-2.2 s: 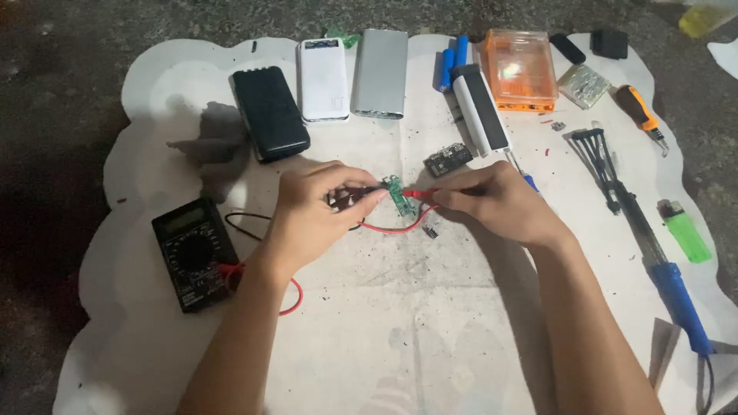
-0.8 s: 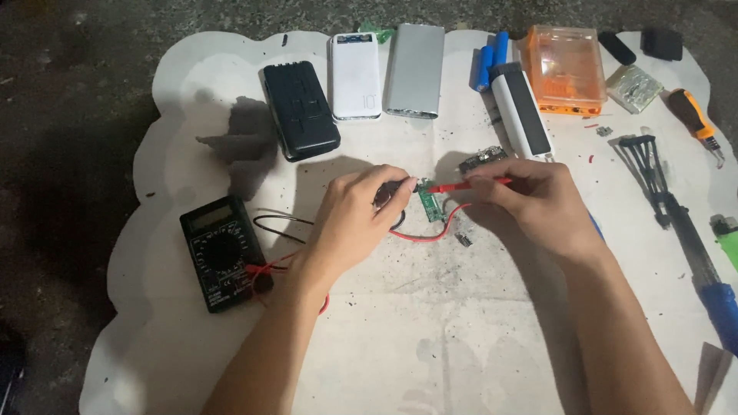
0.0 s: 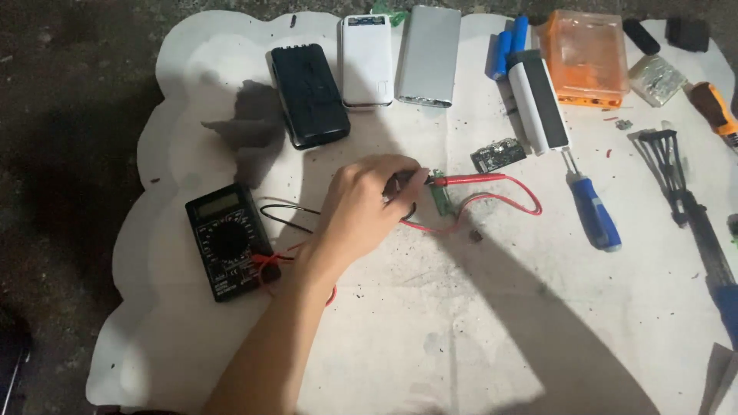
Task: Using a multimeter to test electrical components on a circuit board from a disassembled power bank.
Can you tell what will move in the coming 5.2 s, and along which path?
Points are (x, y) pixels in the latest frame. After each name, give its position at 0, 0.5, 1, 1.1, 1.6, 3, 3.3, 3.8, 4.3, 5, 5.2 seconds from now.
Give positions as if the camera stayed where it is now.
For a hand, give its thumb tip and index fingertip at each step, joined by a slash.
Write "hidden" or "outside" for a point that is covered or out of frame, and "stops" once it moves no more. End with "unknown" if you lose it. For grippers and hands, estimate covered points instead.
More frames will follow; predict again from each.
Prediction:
red multimeter probe: (468, 179) (468, 179) (468, 179) (468, 179) (463, 189) (485, 185) (488, 178) (504, 183) (494, 186) (488, 195) (484, 199)
left hand: (425, 171)/(421, 171) (422, 171)/(419, 168) (425, 172)/(419, 167) (424, 172)/(419, 168) (421, 173)/(415, 171) (422, 173)/(415, 174) (425, 170)/(419, 178) (406, 153)/(403, 171) (421, 167)/(413, 180) (425, 171)/(418, 188) (422, 170)/(411, 188)

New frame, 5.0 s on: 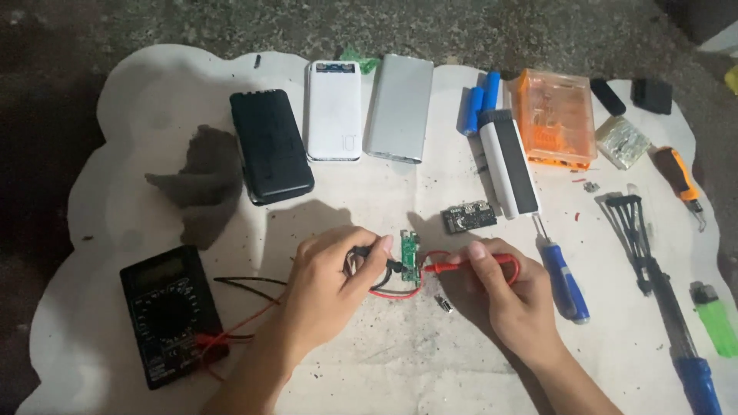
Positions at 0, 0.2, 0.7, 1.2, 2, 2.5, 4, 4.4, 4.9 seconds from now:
red multimeter probe: (455, 265) (451, 269) (465, 273) (446, 286) (451, 285) (450, 256) (456, 253) (453, 251) (450, 236)
black multimeter probe: (376, 258) (369, 258) (371, 259) (372, 259) (375, 259) (374, 258) (377, 245) (375, 241) (373, 235)
left hand: (388, 244)/(381, 259) (385, 242)/(374, 258) (387, 247)/(382, 253) (385, 243)/(374, 259) (385, 242)/(376, 258) (384, 240)/(377, 255) (384, 230)/(382, 241) (383, 226)/(383, 237) (381, 220)/(384, 238)
right hand: (477, 248)/(453, 266) (473, 253)/(455, 270) (492, 270)/(481, 286) (465, 277)/(453, 286) (453, 280)/(451, 281) (467, 245)/(446, 251) (464, 236)/(442, 245) (458, 236)/(440, 247) (450, 210)/(426, 245)

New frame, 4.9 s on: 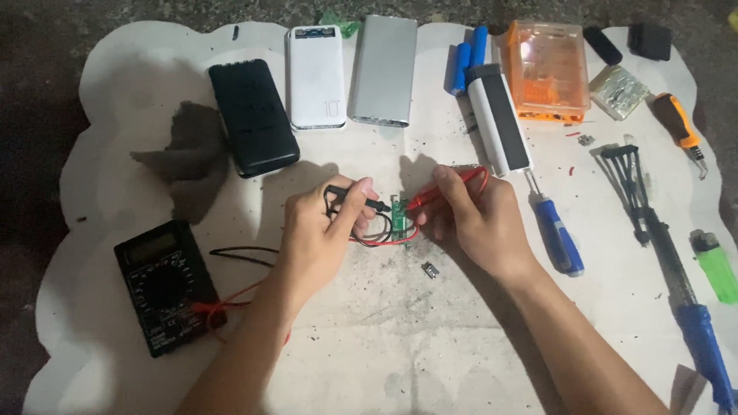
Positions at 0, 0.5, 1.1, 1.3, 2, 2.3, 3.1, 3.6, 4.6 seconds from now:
right hand: (436, 169)/(414, 207) (446, 168)/(423, 193) (443, 166)/(424, 200) (441, 169)/(422, 203) (441, 170)/(422, 197) (437, 173)/(418, 199) (456, 164)/(434, 191) (453, 165)/(431, 191) (443, 169)/(424, 190)

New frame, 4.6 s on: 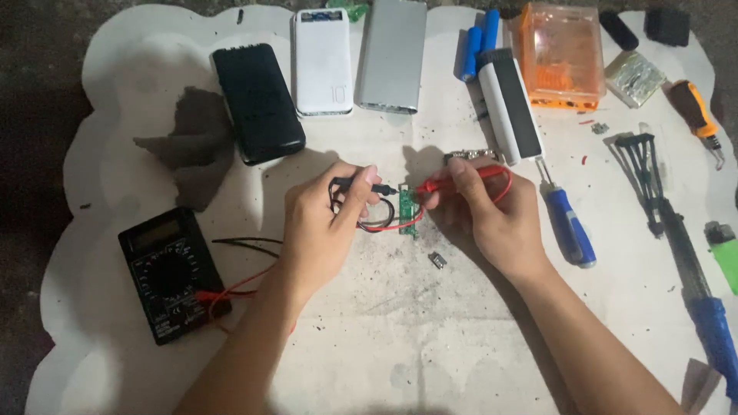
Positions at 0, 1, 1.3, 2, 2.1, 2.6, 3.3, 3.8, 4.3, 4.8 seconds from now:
red multimeter probe: (445, 183) (451, 178) (455, 181) (452, 185) (446, 186) (445, 195) (444, 198) (440, 191) stops
black multimeter probe: (366, 186) (366, 187) (369, 189) (369, 195) (370, 194) (374, 203) (373, 206) (374, 202) stops
left hand: (368, 170)/(374, 184) (378, 177)/(378, 189) (378, 175)/(378, 188) (384, 180)/(382, 193) (384, 182)/(382, 193) (388, 185)/(384, 203) (386, 185)/(381, 207) (386, 185)/(383, 203) stops
right hand: (451, 159)/(431, 181) (462, 156)/(442, 188) (468, 158)/(446, 182) (460, 159)/(439, 183) (457, 163)/(439, 186) (455, 166)/(439, 190) (449, 166)/(435, 195) stops

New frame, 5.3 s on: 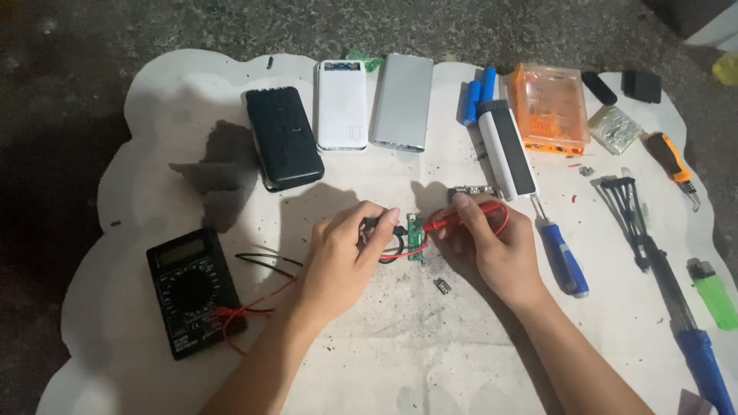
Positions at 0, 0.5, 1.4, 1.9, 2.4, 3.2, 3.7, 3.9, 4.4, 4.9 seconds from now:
left hand: (396, 215)/(392, 227) (395, 214)/(391, 226) (393, 214)/(391, 221) (395, 215)/(392, 222) (397, 215)/(392, 221) (396, 216)/(392, 218) (397, 215)/(392, 218) (397, 214)/(392, 219) (401, 214)/(397, 212) (396, 216)/(394, 221)
right hand: (454, 195)/(439, 219) (461, 194)/(447, 220) (460, 195)/(448, 220) (465, 193)/(447, 215) (470, 192)/(455, 211) (472, 193)/(454, 212) (463, 193)/(450, 215) (462, 193)/(449, 214) (465, 191)/(452, 212) (458, 195)/(448, 217)

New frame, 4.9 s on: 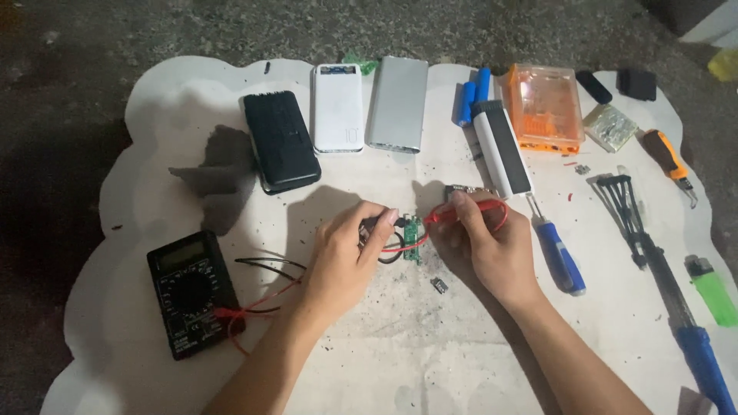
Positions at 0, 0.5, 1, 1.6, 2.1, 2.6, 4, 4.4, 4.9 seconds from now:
right hand: (455, 195)/(446, 217) (449, 205)/(442, 222) (439, 201)/(427, 225) (453, 199)/(441, 218) (445, 211)/(437, 215) (435, 216)/(427, 216) (453, 204)/(442, 214) stops

